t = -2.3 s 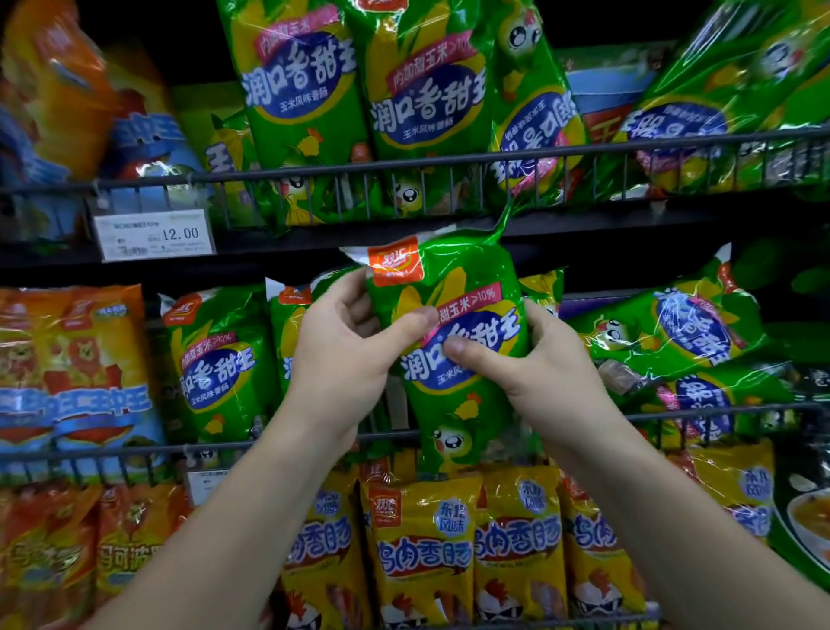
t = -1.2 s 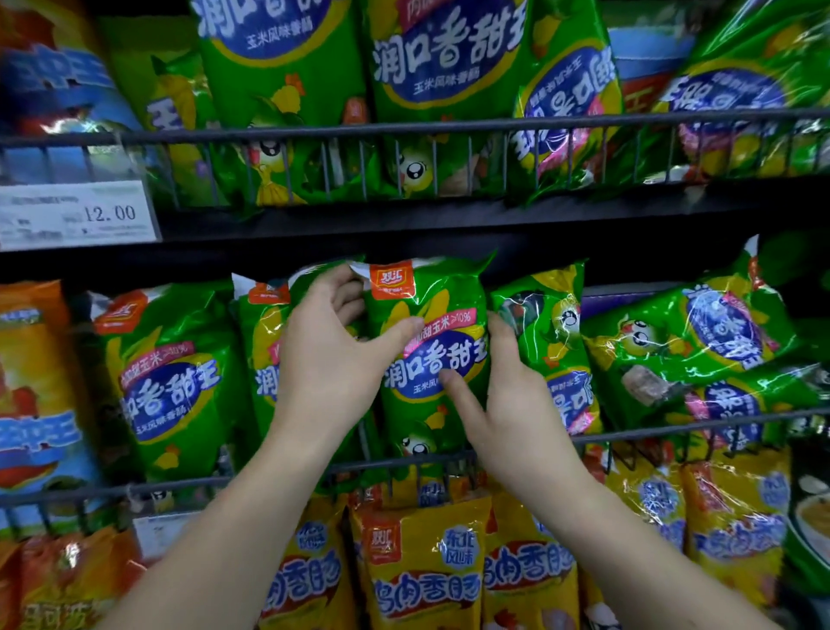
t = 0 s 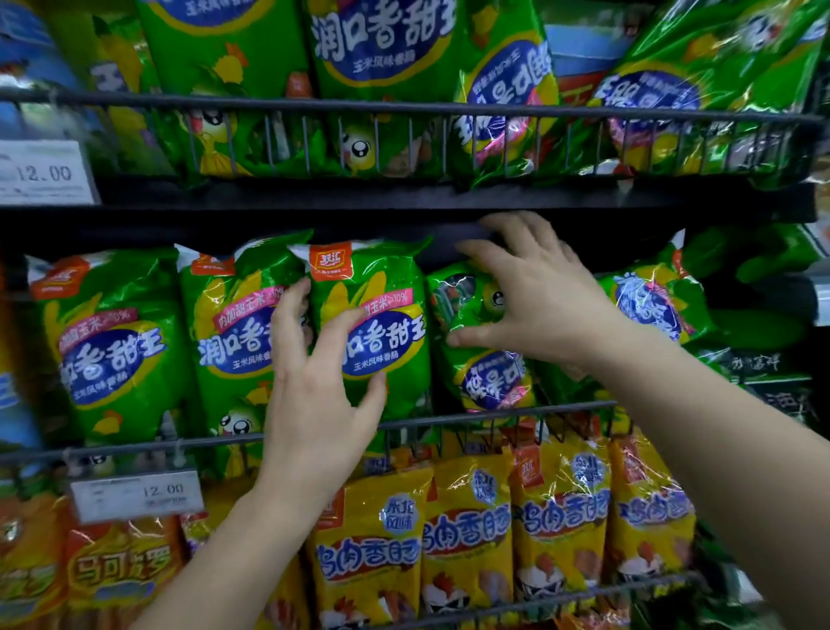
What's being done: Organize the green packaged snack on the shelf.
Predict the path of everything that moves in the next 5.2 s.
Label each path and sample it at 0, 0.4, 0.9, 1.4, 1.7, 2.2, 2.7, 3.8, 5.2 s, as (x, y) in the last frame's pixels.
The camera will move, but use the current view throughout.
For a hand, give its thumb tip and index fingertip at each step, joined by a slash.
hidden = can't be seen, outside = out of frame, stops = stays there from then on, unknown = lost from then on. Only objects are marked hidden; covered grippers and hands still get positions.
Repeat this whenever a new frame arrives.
green corn sausage bag: (376, 348) (372, 347) (370, 342) (370, 346) (349, 348) stops
green corn sausage bag: (480, 357) (488, 357) (496, 325) (591, 276) (666, 258) (626, 330) (571, 325) (608, 395) (506, 325)
left hand: (381, 371)/(364, 311) (407, 381)/(377, 308) (408, 385)/(374, 307) (442, 384)/(405, 325) (540, 392)/(497, 361) (618, 343)/(564, 333) (552, 305)/(512, 281) (588, 405)/(550, 345) (501, 290)/(465, 243)
right hand: (447, 342)/(456, 240) (467, 372)/(432, 248) (464, 331)/(470, 208) (571, 254)/(658, 145) (697, 218)/(789, 181) (688, 315)/(723, 307) (649, 377)/(668, 339) (591, 326)/(595, 293) (485, 282)/(509, 255)

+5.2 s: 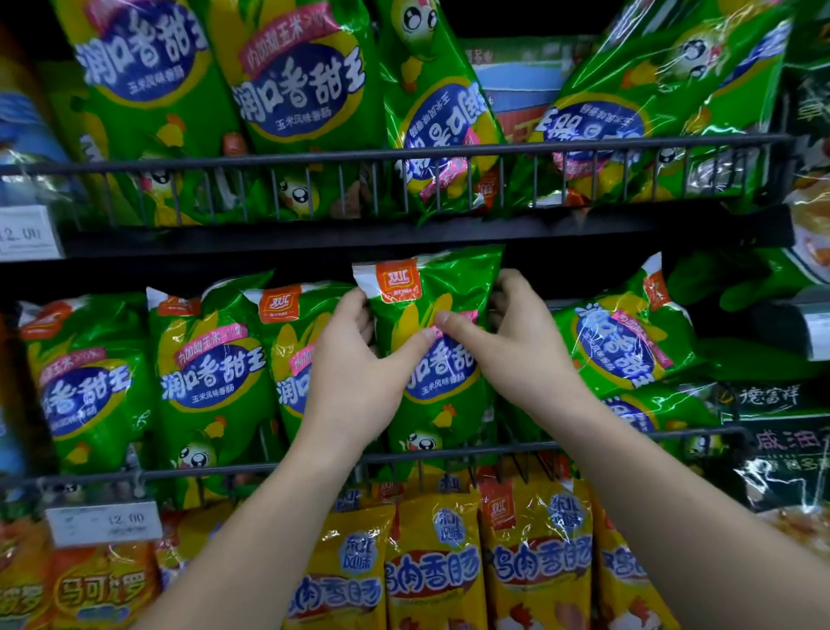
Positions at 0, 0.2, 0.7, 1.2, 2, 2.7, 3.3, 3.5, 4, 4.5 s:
green corn sausage bag: (612, 344) (612, 344) (612, 344) (594, 351) (608, 346) (673, 325) (654, 296) (650, 292) (627, 291) (630, 273)
green corn sausage bag: (648, 418) (648, 418) (648, 418) (648, 418) (648, 418) (648, 418) (648, 418) (648, 418) (631, 410) (654, 389)
left hand: (440, 326)/(398, 281) (439, 338)/(407, 286) (417, 378)/(413, 331) (452, 405)/(450, 343) (473, 392)/(459, 332) (592, 372)/(571, 303) (587, 339)/(545, 293) (583, 334)/(538, 292) (567, 332)/(539, 292) (569, 324)/(533, 272)
right hand: (433, 317)/(462, 288) (436, 319)/(477, 280) (427, 336)/(474, 296) (568, 356)/(607, 310) (604, 365)/(679, 294) (605, 363)/(666, 254) (636, 344)/(703, 245) (605, 378)/(613, 307) (590, 419)/(569, 355) (616, 393)/(599, 349)

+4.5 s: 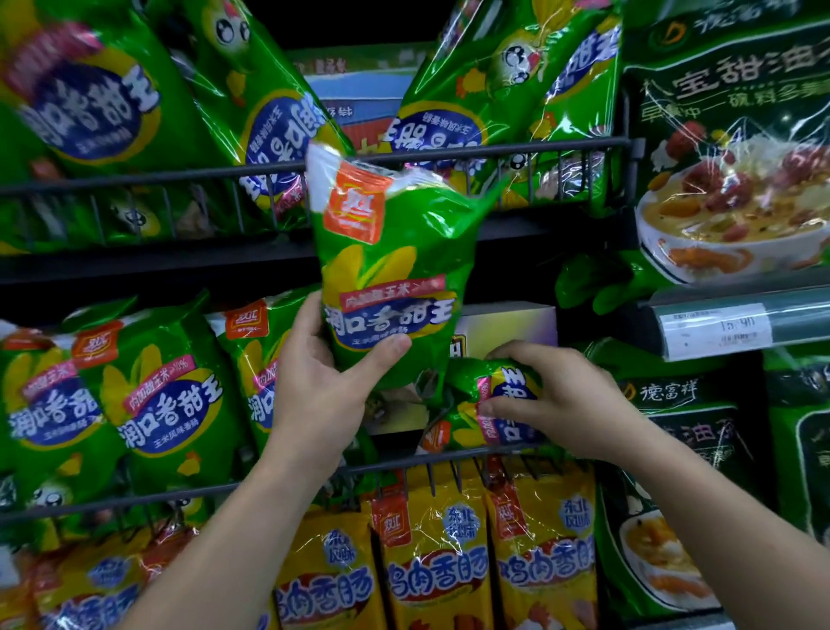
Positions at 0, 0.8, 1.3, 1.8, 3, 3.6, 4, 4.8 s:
green corn sausage bag: (389, 299) (289, 274) (365, 307) (428, 330) (433, 369) (437, 373) (440, 371) (435, 360)
green corn sausage bag: (499, 403) (524, 345) (538, 319) (540, 331) (536, 354) stops
left hand: (407, 342)/(374, 289) (350, 303)/(301, 261) (415, 339)/(360, 292) (470, 355)/(406, 306) (460, 368)/(419, 343) (458, 377)/(392, 363) (454, 398)/(394, 304) (407, 108)/(386, 51)
right hand: (473, 406)/(478, 359) (511, 313)/(540, 289) (539, 279)/(567, 268) (540, 287)/(557, 293) (547, 320)/(581, 324) (528, 374)/(594, 321) (553, 365)/(590, 313) (457, 47)/outside

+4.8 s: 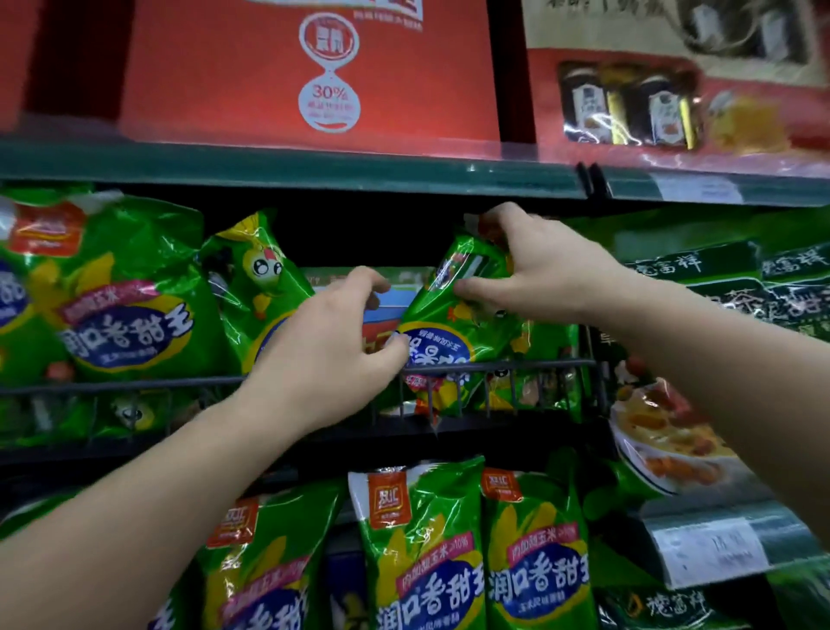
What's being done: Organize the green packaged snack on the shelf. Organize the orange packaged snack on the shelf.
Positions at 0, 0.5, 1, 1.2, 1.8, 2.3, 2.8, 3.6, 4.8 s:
green corn sausage bag: (447, 325) (447, 320) (455, 278) (495, 235) (525, 206) (461, 210) (450, 213) (424, 267) (430, 304)
left hand: (407, 332)/(392, 286) (431, 331)/(406, 287) (434, 318)/(408, 280) (434, 284)/(389, 250) (506, 245)/(469, 248) (485, 246)/(443, 224) (451, 249)/(429, 210) (431, 294)/(406, 263) (423, 308)/(382, 288)
right hand: (450, 286)/(486, 226) (438, 305)/(469, 241) (457, 272)/(483, 194) (513, 222)/(554, 148) (567, 196)/(604, 209) (513, 240)/(587, 235) (479, 256)/(501, 217) (454, 273)/(484, 272) (444, 311)/(488, 312)

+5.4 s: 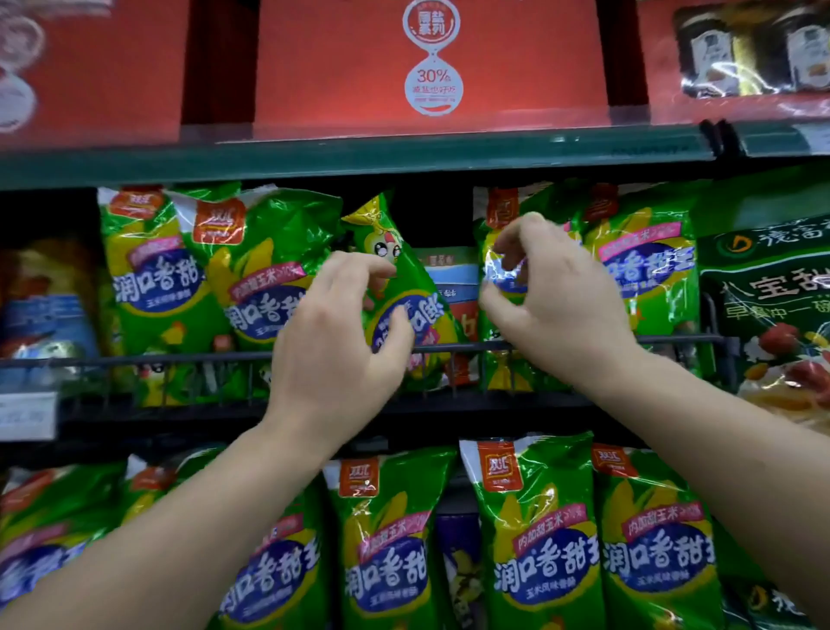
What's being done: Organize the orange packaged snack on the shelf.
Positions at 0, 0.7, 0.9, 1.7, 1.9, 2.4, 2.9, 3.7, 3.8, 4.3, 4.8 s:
green corn sausage bag: (409, 299) (381, 298) (383, 288) (529, 215) (529, 232) (488, 218) (490, 213) (420, 221) (416, 227) (422, 267) (431, 278)
left hand: (406, 303)/(397, 270) (349, 312)/(354, 284) (353, 312)/(357, 281) (456, 288)/(402, 241) (498, 292)/(463, 252) (451, 238)/(427, 220) (457, 221)/(418, 176) (403, 213)/(325, 100) (417, 245)/(344, 121) (412, 308)/(384, 203) (423, 305)/(413, 216)
right hand: (482, 280)/(500, 251) (384, 306)/(401, 265) (395, 297)/(425, 254) (540, 213)/(548, 227) (532, 229)/(526, 262) (514, 292)/(514, 309) (518, 234)/(561, 144) (420, 243)/(460, 225) (414, 251)/(455, 235) (414, 281)/(457, 270) (435, 284)/(485, 207)

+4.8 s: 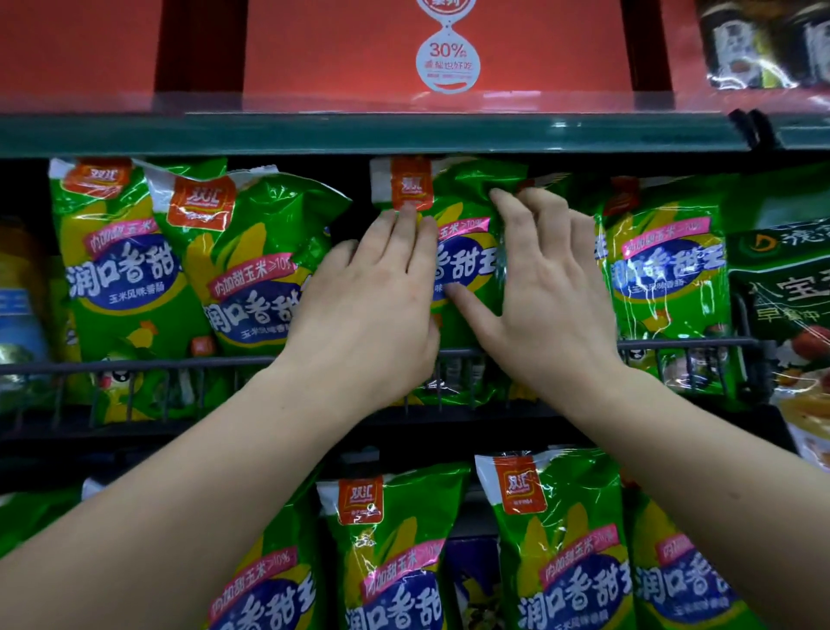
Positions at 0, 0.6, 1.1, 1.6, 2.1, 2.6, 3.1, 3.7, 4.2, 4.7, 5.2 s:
green corn sausage bag: (447, 273) (439, 288) (437, 288) (437, 288) (437, 288) (437, 288) (437, 288) (437, 288) (437, 288) (437, 288) hidden
green corn sausage bag: (257, 296) (257, 296) (257, 296) (257, 296) (241, 291) (271, 278) (307, 279) (304, 281) (296, 279) (310, 266) (310, 266)
green corn sausage bag: (123, 283) (123, 283) (123, 283) (123, 283) (109, 268) (143, 279) (167, 281) (172, 284) (159, 277) stops
left hand: (437, 304)/(428, 203) (441, 301)/(430, 222) (410, 352)/(424, 315) (255, 372)/(234, 316) (208, 311)/(183, 255) (200, 325)/(190, 253) (216, 319)/(211, 239) (217, 321)/(210, 238) (200, 327)/(194, 258) (29, 370)/(14, 304) outside
right hand: (451, 280)/(507, 195) (453, 290)/(489, 224) (461, 291)/(496, 225) (353, 323)/(376, 232) (286, 289)/(334, 229) (293, 242)/(357, 202) (324, 245)/(371, 228) (310, 243)/(363, 167) (311, 293)/(309, 232) (170, 345)/(187, 299) outside

